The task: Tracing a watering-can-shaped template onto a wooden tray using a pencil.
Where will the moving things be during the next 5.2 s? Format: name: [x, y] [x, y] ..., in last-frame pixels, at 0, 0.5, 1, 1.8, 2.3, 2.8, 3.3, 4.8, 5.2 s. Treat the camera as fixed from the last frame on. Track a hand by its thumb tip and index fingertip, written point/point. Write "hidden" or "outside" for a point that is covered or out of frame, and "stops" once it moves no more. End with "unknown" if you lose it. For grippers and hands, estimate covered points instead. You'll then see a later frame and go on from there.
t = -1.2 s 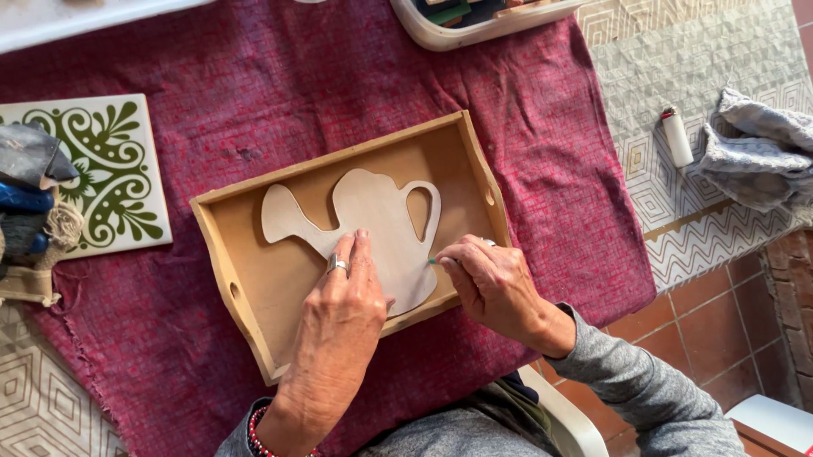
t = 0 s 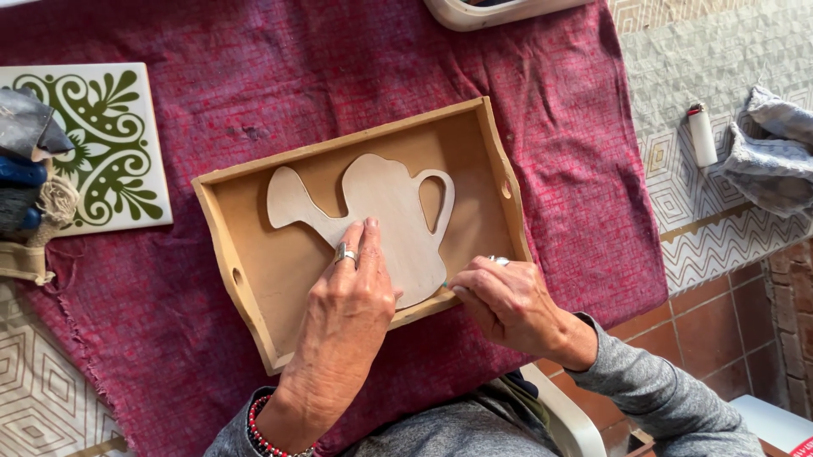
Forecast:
small teal pencil: [446, 287] [410, 301] [373, 315] [382, 317] [369, 310] hidden hidden hidden hidden
left hand: [389, 293]/[369, 245] [386, 287]/[375, 250] [350, 261]/[361, 252] [346, 268]/[356, 253] [352, 265]/[356, 253] [353, 268]/[355, 257] [349, 265]/[355, 256] [455, 243]/[452, 229] [449, 243]/[448, 235]
right hand: [458, 289]/[454, 285] [438, 298]/[441, 297] [395, 327]/[381, 319] [413, 327]/[393, 320] [387, 328]/[375, 322] [377, 324]/[364, 318] [387, 330]/[382, 323] [317, 305]/[337, 298] [327, 313]/[349, 307]

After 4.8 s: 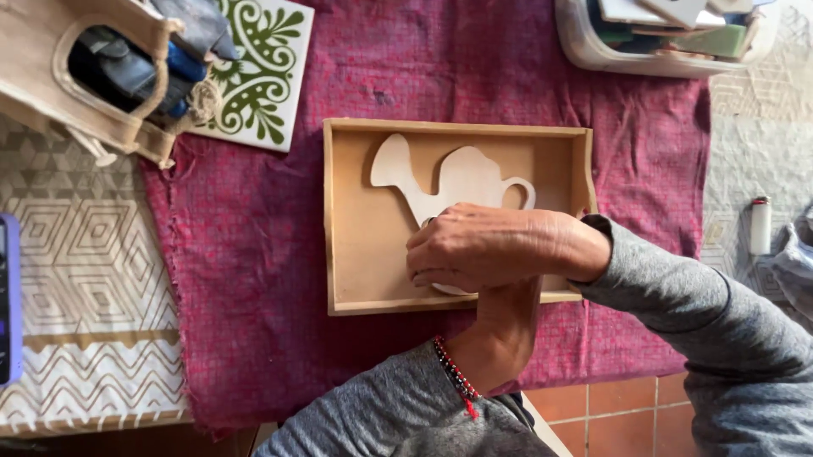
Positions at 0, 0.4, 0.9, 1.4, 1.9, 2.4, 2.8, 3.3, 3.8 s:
left hand: [505, 277]/[504, 263] [501, 274]/[501, 266] [507, 263]/[501, 256] [520, 265]/[516, 251] [492, 271]/[482, 253] [504, 275]/[485, 257] [503, 277]/[486, 258] [500, 280]/[487, 256] [487, 276]/[483, 250]
right hand: [422, 280]/[437, 279] [424, 291]/[441, 291] [441, 266]/[455, 266] [446, 254]/[437, 256] [426, 213]/[404, 208] [398, 214]/[388, 205] [382, 194]/[383, 186] [398, 152]/[401, 149] [420, 159]/[410, 148]

